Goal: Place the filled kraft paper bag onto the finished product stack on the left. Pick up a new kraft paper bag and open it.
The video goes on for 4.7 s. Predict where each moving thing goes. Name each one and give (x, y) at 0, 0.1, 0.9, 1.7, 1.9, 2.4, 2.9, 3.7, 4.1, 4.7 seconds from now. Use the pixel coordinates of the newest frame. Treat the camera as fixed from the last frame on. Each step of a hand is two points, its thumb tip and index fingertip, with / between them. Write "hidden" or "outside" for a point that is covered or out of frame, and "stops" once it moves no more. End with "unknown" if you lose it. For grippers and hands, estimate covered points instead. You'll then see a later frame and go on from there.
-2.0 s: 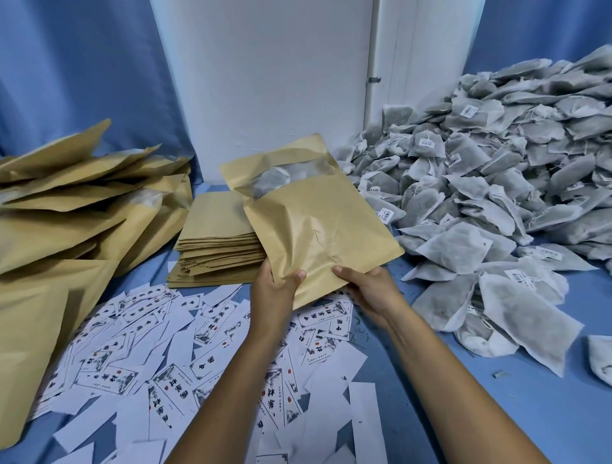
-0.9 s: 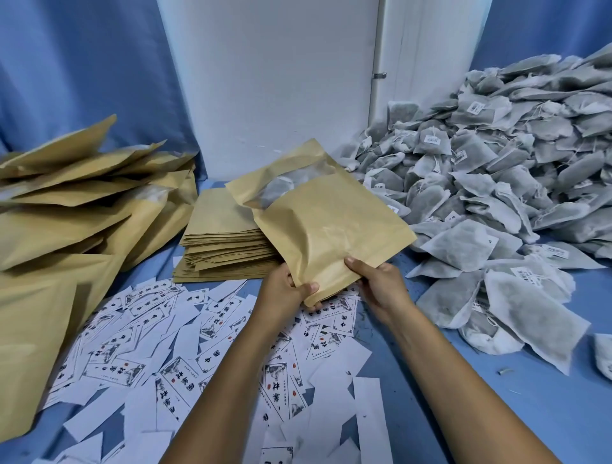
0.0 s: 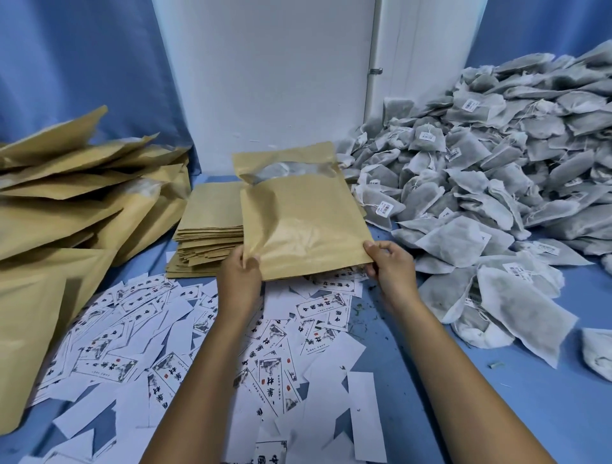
kraft paper bag with window: (301, 212) (298, 213) (69, 143) outside outside outside hidden hidden hidden hidden
kraft paper bag: (216, 207) (216, 207) (216, 207) (216, 207) (216, 207) (240, 194) (238, 269) (280, 270) (277, 280) (273, 282)
left hand: (255, 253)/(258, 246) (244, 246)/(244, 245) outside/(19, 209) (168, 229)/(171, 239) (232, 234)/(235, 216) (261, 233)/(268, 217) (342, 271)/(335, 283) (359, 255)/(337, 267) (349, 263)/(348, 278) (346, 271)/(347, 285)
right hand: (366, 241)/(367, 249) (360, 245)/(355, 248) (179, 193)/(171, 177) (212, 225)/(211, 213) (286, 241)/(283, 217) (325, 218)/(342, 207) (334, 283)/(329, 274) (351, 253)/(353, 257) (347, 261)/(354, 275) (348, 271)/(352, 275)

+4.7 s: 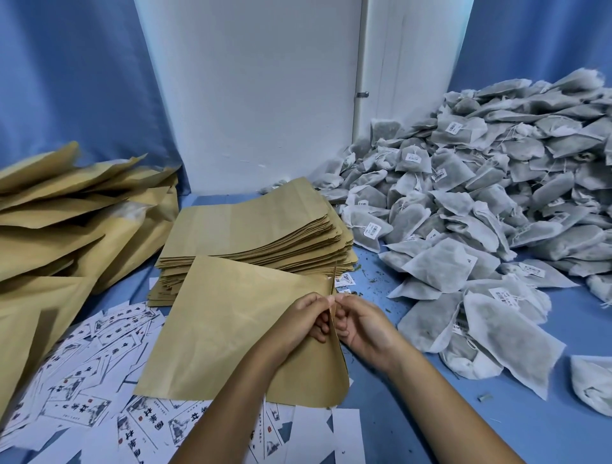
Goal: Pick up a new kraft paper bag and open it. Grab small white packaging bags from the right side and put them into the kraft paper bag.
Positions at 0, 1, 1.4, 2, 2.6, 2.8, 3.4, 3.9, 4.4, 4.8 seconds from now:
kraft paper bag: (244, 330) (234, 322) (244, 315) (254, 329) (332, 331) (332, 325) (316, 340) (330, 325) (334, 333) (329, 332)
bunch of white sachets: (441, 266) (441, 266) (441, 266) (441, 266) (432, 251) (425, 245) (377, 272) hidden hidden hidden
bunch of white sachets: (442, 333) (442, 333) (442, 333) (442, 333) (442, 333) (442, 333) (442, 333) (442, 333) (442, 333) (454, 320)
left hand: (332, 298)/(332, 313) (350, 265)/(329, 276) (348, 243)/(322, 271) (381, 224)/(346, 245) (391, 228)/(369, 257) (385, 225)/(366, 257) (360, 219)/(350, 254) (377, 212)/(364, 246) (377, 216)/(364, 251) (375, 213)/(361, 251)
right hand: (333, 299)/(337, 304) (331, 288)/(320, 288) (352, 291)/(351, 287) (331, 279)/(321, 264) (441, 258)/(444, 245) (432, 259)/(436, 246) (366, 283)/(361, 282) (412, 291)/(425, 288) (391, 319)/(420, 289) (408, 315)/(455, 305)

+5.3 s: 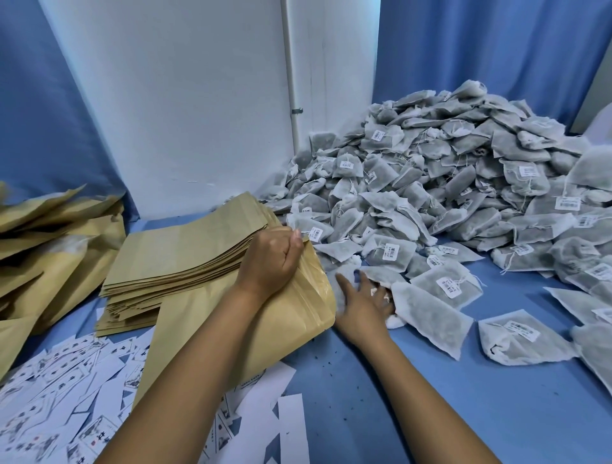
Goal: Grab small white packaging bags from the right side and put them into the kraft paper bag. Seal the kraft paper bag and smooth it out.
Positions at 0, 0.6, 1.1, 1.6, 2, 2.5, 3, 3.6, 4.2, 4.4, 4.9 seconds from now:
kraft paper bag: (239, 325) (225, 333) (227, 328) (229, 331) (234, 331) (227, 326) (157, 296) (163, 330) (177, 325) (183, 326) (205, 202)
bunch of white sachets: (356, 285) (332, 266) (286, 279) hidden hidden hidden hidden hidden hidden hidden hidden
bunch of white sachets: (432, 318) (432, 318) (432, 318) (432, 318) (383, 274) hidden hidden hidden hidden hidden hidden
printed paper label: hidden hidden hidden hidden hidden hidden (283, 292) (279, 260) hidden hidden hidden
left hand: (294, 225)/(287, 256) (293, 230)/(287, 260) (288, 229)/(285, 261) (292, 232)/(290, 259) (302, 235)/(300, 264) (289, 216)/(278, 258) (229, 200)/(201, 230) (220, 228)/(212, 258) (223, 218)/(213, 254) (244, 229)/(232, 260) (172, 224)/(140, 200)
right hand: (328, 308)/(341, 272) (357, 275)/(347, 268) (282, 297)/(284, 296) (336, 271)/(337, 282) (378, 263)/(376, 249) (272, 295)/(273, 300) (279, 295)/(274, 288) (287, 269)/(281, 267) (261, 264)/(244, 263) (245, 250)/(230, 267) (274, 230)/(267, 224)

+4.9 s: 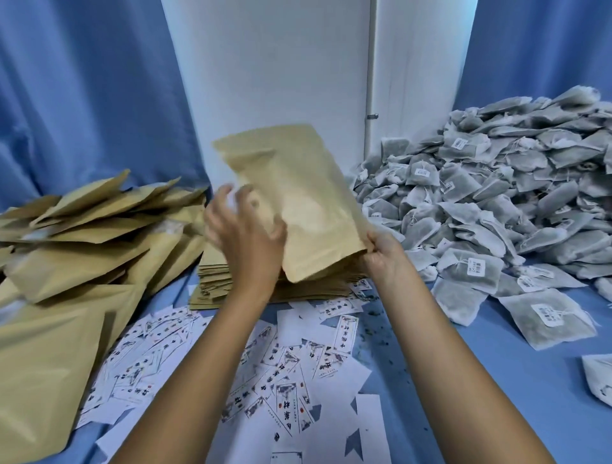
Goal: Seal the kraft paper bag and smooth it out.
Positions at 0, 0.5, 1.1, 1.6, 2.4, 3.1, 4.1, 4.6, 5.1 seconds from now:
kraft paper bag: (296, 199) (309, 242) (307, 248) (309, 249) (315, 247) stops
left hand: (276, 217)/(252, 193) (296, 291)/(295, 289) (302, 298)/(296, 291) (311, 296)/(303, 288) (315, 303)/(318, 310) (310, 305)/(312, 315) (308, 308)/(307, 316) (308, 310)/(308, 318) (299, 302)/(302, 306)
right hand: (359, 231)/(350, 225) (356, 271)/(358, 271) (343, 280)/(346, 286) (336, 282)/(339, 290) (321, 296)/(327, 302) (341, 282)/(348, 287) (371, 272)/(376, 275) (382, 269)/(385, 269) (354, 276)/(357, 277)

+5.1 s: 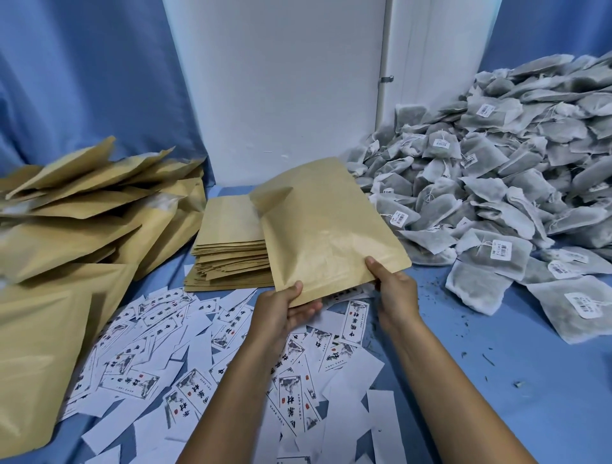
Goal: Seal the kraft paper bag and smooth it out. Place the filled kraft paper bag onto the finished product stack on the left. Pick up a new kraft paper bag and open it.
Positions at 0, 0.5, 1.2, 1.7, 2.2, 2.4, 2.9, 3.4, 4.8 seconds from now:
kraft paper bag: (327, 232) (309, 226) outside outside outside outside hidden hidden hidden
kraft paper bag: (229, 220) (229, 220) (229, 220) (229, 220) (233, 253) (264, 289) (290, 357) (299, 352) (289, 357)
left hand: (304, 286)/(307, 291) (270, 276)/(274, 270) outside (173, 266)/(186, 268) (257, 287)/(279, 270) (292, 324)/(299, 306) (375, 283)/(352, 313) (360, 279)/(361, 308) (351, 291)/(362, 300)
right hand: (366, 259)/(369, 260) (378, 257)/(365, 260) (115, 179)/(112, 182) (250, 265)/(268, 232) (311, 253)/(320, 241) (351, 264)/(355, 261) (373, 273)/(369, 283) (357, 293)/(351, 285) (357, 299)/(362, 305)

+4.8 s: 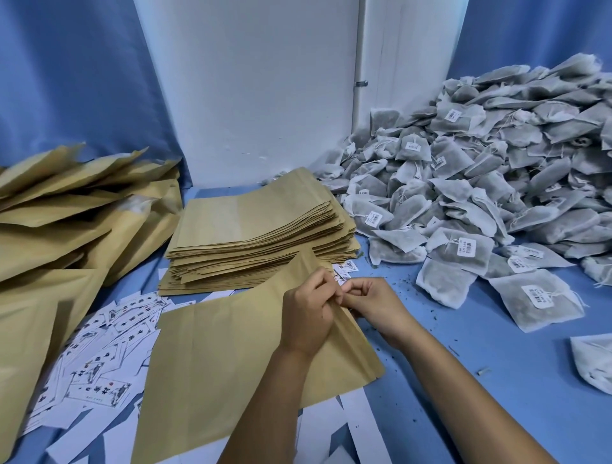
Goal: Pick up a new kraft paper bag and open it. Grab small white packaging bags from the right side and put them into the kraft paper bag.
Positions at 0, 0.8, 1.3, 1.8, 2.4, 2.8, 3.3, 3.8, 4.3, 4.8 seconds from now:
kraft paper bag: (253, 354) (254, 338) (275, 326) (310, 286) (332, 297) (329, 309) (343, 323) (319, 308) (317, 317) (331, 309)
bunch of white sachets: (453, 266) (453, 266) (453, 266) (453, 266) (418, 282) (430, 249) hidden hidden hidden hidden
bunch of white sachets: (398, 245) (398, 245) (398, 245) (398, 245) (398, 245) (398, 245) (398, 245) (387, 248) (373, 251) hidden
left hand: (325, 290)/(335, 299) (303, 283)/(307, 299) (374, 271)/(372, 282) (381, 227)/(380, 240) (390, 246)/(395, 255) (388, 246)/(394, 257) (403, 260)/(409, 267) (357, 242)/(361, 248) (360, 237)/(364, 244) (369, 238)/(372, 246)
right hand: (331, 298)/(335, 303) (344, 289)/(348, 283) unknown

